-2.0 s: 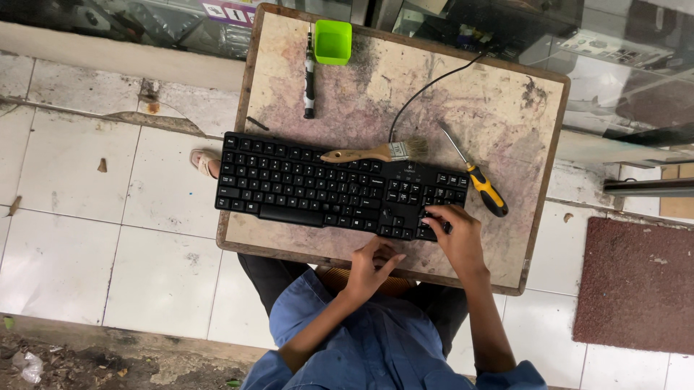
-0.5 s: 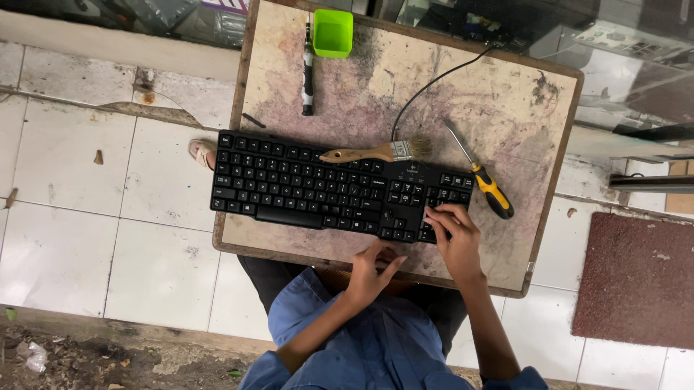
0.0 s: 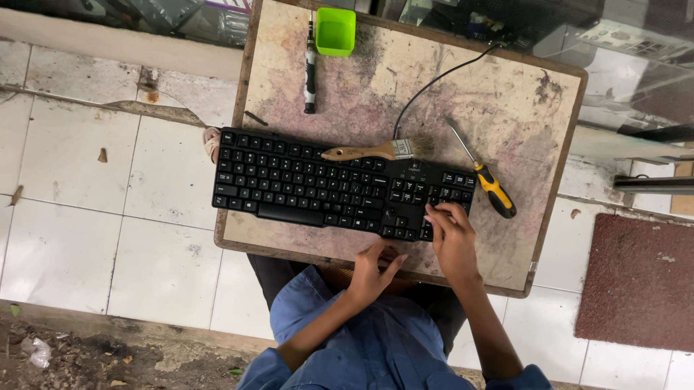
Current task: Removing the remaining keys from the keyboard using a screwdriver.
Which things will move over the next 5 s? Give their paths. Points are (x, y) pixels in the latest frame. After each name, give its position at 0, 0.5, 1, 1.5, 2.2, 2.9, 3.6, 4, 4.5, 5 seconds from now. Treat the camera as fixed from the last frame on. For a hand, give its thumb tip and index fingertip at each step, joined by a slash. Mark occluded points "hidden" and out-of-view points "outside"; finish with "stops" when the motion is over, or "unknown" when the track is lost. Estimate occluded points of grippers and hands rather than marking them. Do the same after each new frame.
right hand: (429, 221)/(426, 213) (429, 219)/(426, 214) (430, 221)/(432, 218) (397, 223)/(396, 217) (439, 231)/(447, 221) (451, 229)/(457, 217) (447, 225)/(449, 218) (450, 226)/(452, 224) (453, 222)/(458, 230) (364, 199)/(364, 187)

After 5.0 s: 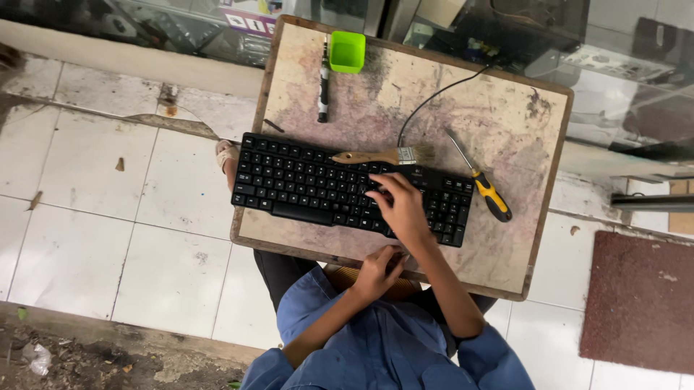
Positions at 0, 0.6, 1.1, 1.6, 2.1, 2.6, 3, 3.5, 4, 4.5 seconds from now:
right hand: (372, 198)/(372, 187) (361, 209)/(363, 196) (370, 210)/(368, 201) (441, 226)/(444, 216) (439, 225)/(437, 219) (439, 224)/(439, 225) (439, 222)/(440, 225) (439, 222)/(436, 224) (439, 224)/(440, 222) (443, 224)/(443, 219)

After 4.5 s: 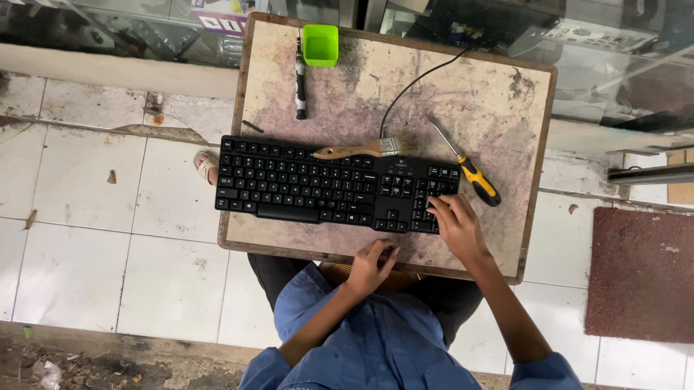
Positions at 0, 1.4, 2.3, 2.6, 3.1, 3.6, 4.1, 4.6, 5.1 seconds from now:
left hand: (399, 256)/(396, 252) (410, 254)/(419, 261) (398, 235)/(403, 251) (404, 236)/(407, 255) stops
right hand: (430, 212)/(430, 207) (411, 262)/(402, 259) (432, 221)/(436, 213) (429, 217)/(430, 210) (428, 218)/(432, 217) (428, 215)/(437, 212) (424, 219)/(437, 211) (418, 217)/(432, 203) (423, 212)/(440, 207)

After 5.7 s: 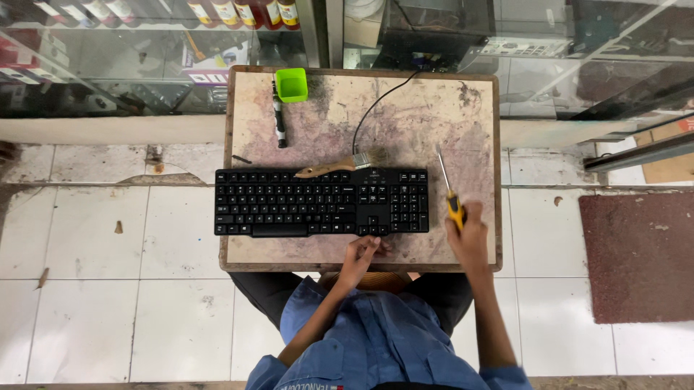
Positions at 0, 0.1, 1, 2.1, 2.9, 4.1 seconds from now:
yellow and black screwdriver: (451, 195) (450, 227) (451, 255) (446, 228) stops
left hand: (384, 241)/(388, 257) (382, 244)/(385, 261) (423, 223)/(417, 193) (414, 226)/(407, 206) (429, 234)/(421, 207) (428, 219)/(429, 192)
right hand: (448, 226)/(461, 215) (448, 253)/(462, 237) (452, 278)/(458, 270) (449, 251)/(452, 237) (455, 249)/(460, 240) (447, 248)/(459, 241)

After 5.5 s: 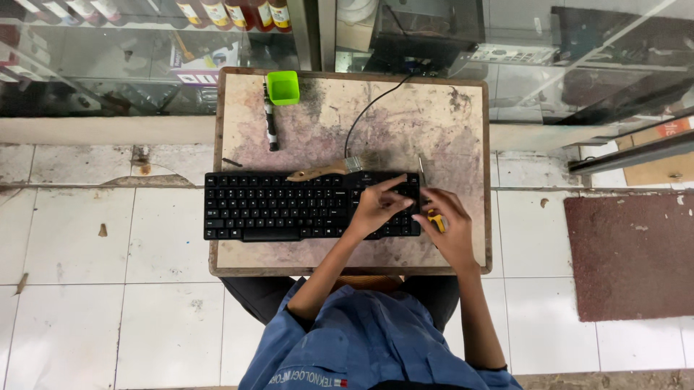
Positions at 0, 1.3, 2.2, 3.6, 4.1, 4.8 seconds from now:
left hand: (410, 207)/(407, 182) (407, 218)/(400, 203) (407, 218)/(400, 202) (408, 219)/(402, 197) (415, 221)/(414, 192) (414, 220)/(414, 193)
right hand: (417, 219)/(424, 194) (419, 200)/(419, 187) (416, 203)/(417, 202) (409, 206)/(419, 192) (403, 210)/(412, 181) (405, 205)/(413, 194)

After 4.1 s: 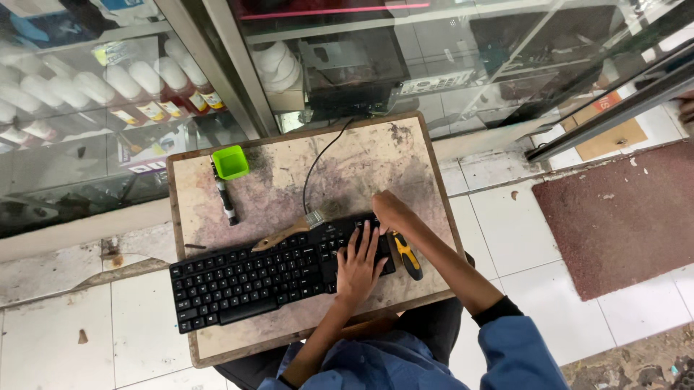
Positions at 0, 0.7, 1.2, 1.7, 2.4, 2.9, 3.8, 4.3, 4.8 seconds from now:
yellow and black screwdriver: (398, 238) (398, 238) (398, 238) (398, 238) (403, 247) (412, 310) (406, 277) (408, 306) (402, 306)
left hand: (388, 263)/(379, 235) (387, 262)/(380, 236) (384, 261)/(379, 236) (385, 264)/(378, 239) (378, 277)/(373, 258) (392, 302)/(391, 277) (401, 299)/(392, 275) (401, 273)/(392, 247) (396, 270)/(392, 248)
right hand: (377, 249)/(379, 218) (378, 243)/(384, 230) (380, 240)/(384, 228) (384, 237)/(386, 228) (403, 264)/(414, 257) (420, 337)/(425, 323) (417, 296)/(423, 286) (408, 329)/(415, 312) (403, 332)/(411, 318)

